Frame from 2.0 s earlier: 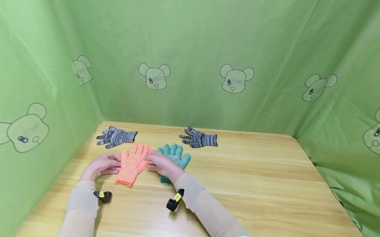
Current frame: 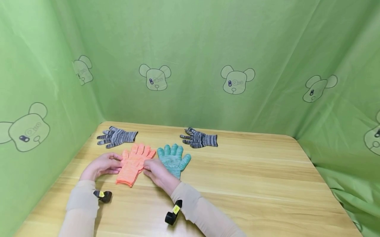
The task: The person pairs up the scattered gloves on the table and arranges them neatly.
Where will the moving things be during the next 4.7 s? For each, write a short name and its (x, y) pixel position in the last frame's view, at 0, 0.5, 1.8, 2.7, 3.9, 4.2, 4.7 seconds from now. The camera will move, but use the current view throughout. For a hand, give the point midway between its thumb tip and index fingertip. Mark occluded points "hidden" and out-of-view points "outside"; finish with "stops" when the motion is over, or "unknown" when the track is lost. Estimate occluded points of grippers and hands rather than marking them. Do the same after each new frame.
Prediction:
left hand: (134, 161) (134, 161) (132, 164) (133, 165) (139, 146) (146, 141) (167, 135)
right hand: (156, 165) (151, 164) (150, 165) (148, 169) (186, 144) (197, 141) (211, 134)

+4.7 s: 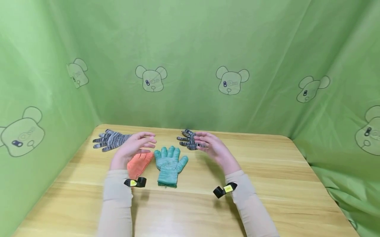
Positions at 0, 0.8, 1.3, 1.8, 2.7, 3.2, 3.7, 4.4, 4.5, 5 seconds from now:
gray and black striped glove: (194, 140) (194, 140) (197, 140) (200, 141) (203, 148) (205, 148) (207, 153) (207, 154) (207, 154) (209, 161)
left hand: (164, 136) (188, 133) (199, 135) (202, 137) (204, 137) (208, 140) (210, 143) (215, 160) (215, 164) (215, 172)
right hand: (207, 135) (219, 136) (218, 141) (218, 146) (223, 149) (225, 157) (225, 170) (224, 157) (224, 158) (226, 165)

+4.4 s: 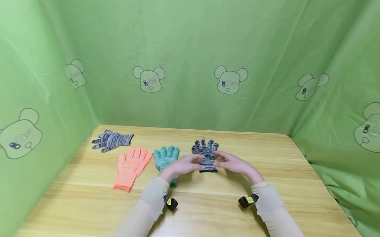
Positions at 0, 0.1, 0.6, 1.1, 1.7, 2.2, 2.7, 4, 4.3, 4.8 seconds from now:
gray and black striped glove: (206, 154) (206, 154) (208, 162) (208, 167) stops
left hand: (214, 160) (214, 163) (214, 172) (215, 179) (204, 169) (186, 152) (162, 139) (113, 135) (111, 136) (114, 136)
right hand: (223, 157) (223, 158) (225, 165) (226, 169) (228, 162) (218, 155) (199, 148) (149, 135) (145, 133) (147, 132)

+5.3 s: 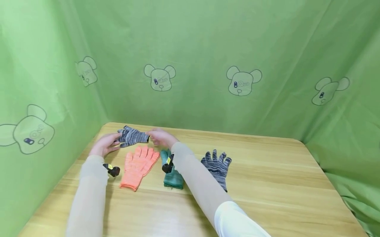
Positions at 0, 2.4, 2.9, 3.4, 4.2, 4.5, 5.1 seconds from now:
gray and black striped glove: (131, 136) (161, 136) (180, 137) (199, 142) (216, 157) (215, 159) (215, 163)
right hand: (157, 133) (184, 137) (203, 141) (225, 149) (239, 169) stops

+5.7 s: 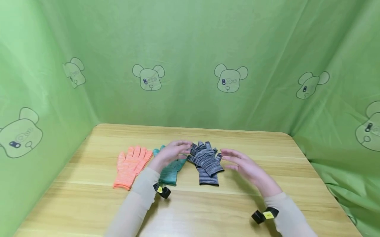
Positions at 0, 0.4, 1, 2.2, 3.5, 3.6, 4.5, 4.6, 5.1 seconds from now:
left hand: (200, 144) (200, 152) (202, 159) (203, 154) (204, 153) (204, 154) (201, 152) (200, 152) (204, 154)
right hand: (232, 153) (230, 146) (226, 151) (224, 150) (230, 159) (231, 159) (234, 158) (235, 156) (230, 159)

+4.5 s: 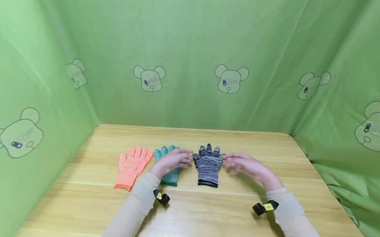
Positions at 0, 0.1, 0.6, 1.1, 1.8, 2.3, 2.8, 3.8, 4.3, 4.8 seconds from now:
left hand: (201, 153) (201, 153) (204, 154) (205, 155) (206, 161) (208, 164) (208, 164) (208, 166) stops
right hand: (235, 158) (235, 157) (231, 159) (228, 163) (232, 165) (228, 167) stops

